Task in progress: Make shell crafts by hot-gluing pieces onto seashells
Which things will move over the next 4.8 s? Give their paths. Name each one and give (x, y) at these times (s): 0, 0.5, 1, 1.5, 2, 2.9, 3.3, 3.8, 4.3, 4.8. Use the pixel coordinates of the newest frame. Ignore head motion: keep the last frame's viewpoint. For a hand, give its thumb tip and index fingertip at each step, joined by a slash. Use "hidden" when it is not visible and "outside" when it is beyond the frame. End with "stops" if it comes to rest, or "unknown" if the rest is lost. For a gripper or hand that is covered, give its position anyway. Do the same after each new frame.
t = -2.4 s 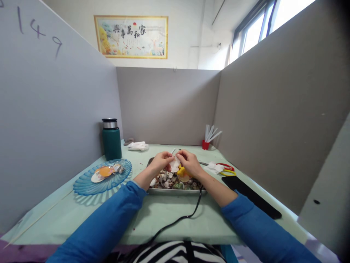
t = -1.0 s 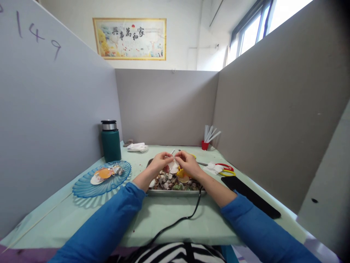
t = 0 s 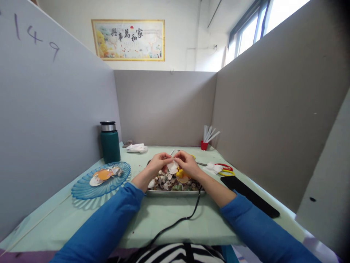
right hand: (175, 159)/(175, 159) (177, 158)/(176, 159) (175, 159)/(174, 160) (175, 160)/(174, 161) (176, 159)/(175, 158) (175, 163)/(175, 164) (174, 164)/(175, 165) (174, 163)/(174, 164) (176, 160)/(175, 160) (179, 162)/(182, 165)

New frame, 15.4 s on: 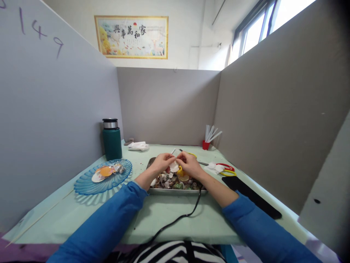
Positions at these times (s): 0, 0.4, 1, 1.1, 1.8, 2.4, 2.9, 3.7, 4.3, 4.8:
right hand: (177, 160)/(177, 161) (176, 160)/(176, 161) (174, 163)/(175, 165) (175, 163)/(176, 166) (175, 164)/(176, 169) stops

